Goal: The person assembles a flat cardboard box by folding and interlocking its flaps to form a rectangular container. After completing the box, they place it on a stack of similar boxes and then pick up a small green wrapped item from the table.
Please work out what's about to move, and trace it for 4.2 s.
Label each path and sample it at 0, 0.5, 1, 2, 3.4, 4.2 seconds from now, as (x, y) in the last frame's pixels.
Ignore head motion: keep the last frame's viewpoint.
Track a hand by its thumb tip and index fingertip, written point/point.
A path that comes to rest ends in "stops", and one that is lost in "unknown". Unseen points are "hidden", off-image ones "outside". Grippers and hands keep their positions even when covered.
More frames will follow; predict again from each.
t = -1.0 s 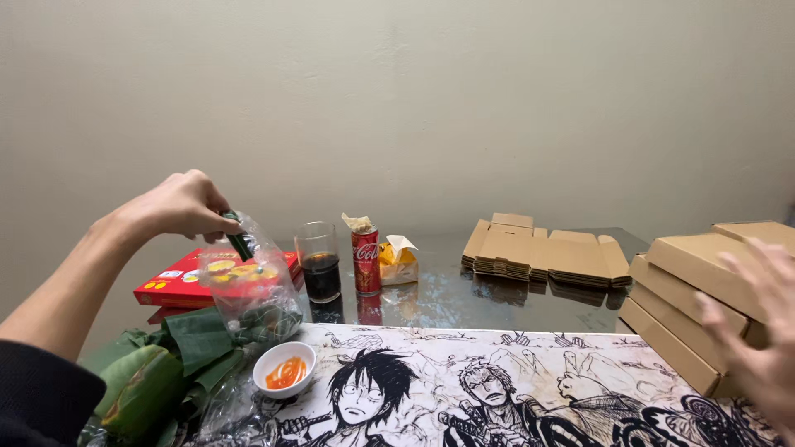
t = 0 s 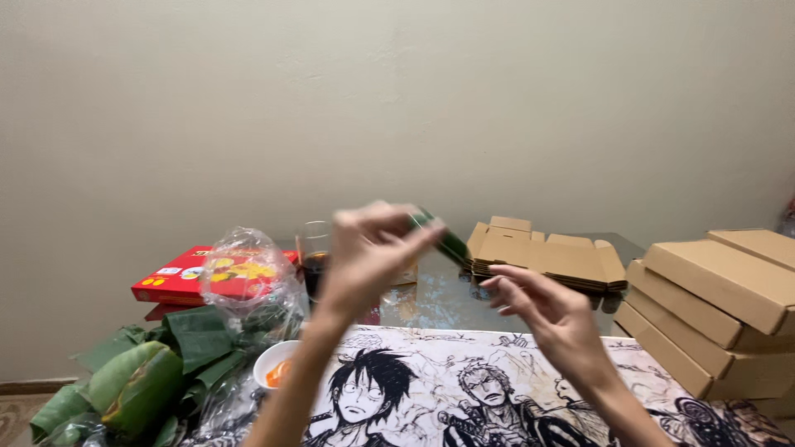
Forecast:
small green leaf-wrapped roll: (443, 240) (477, 328) (485, 341) (496, 340) (491, 340) (489, 341)
left hand: (441, 236)/(441, 235) (491, 326)/(484, 312) (494, 342)/(490, 323) (286, 293)/(237, 313) (222, 267)/(212, 268) (258, 274)/(289, 288)
right hand: (506, 299)/(492, 276) (493, 346)/(486, 343) (491, 360)/(490, 362) (504, 351)/(500, 358) (499, 351)/(496, 358) (497, 354)/(496, 360)

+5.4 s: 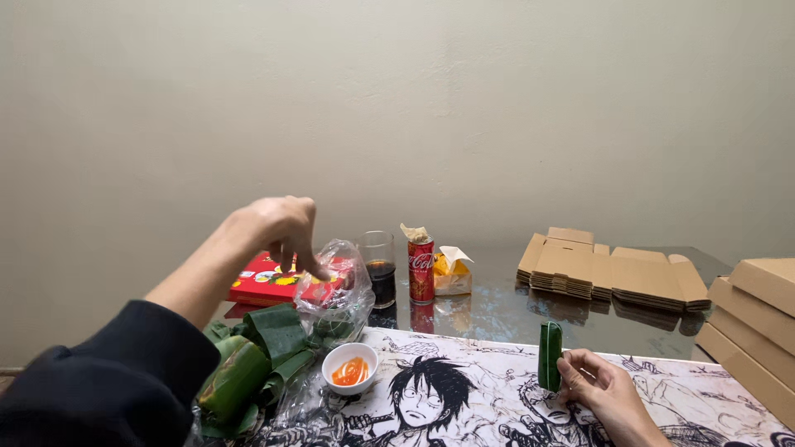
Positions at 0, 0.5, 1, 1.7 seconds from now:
small green leaf-wrapped roll: (549, 356) (556, 347) (545, 355) (559, 373)
left hand: (331, 288)/(299, 279) (509, 286)/(492, 284) (565, 364)/(552, 347) (562, 388)/(573, 371)
right hand: (560, 367)/(559, 375) (567, 362)/(560, 368) (552, 384)/(549, 373) (572, 368)/(572, 371)

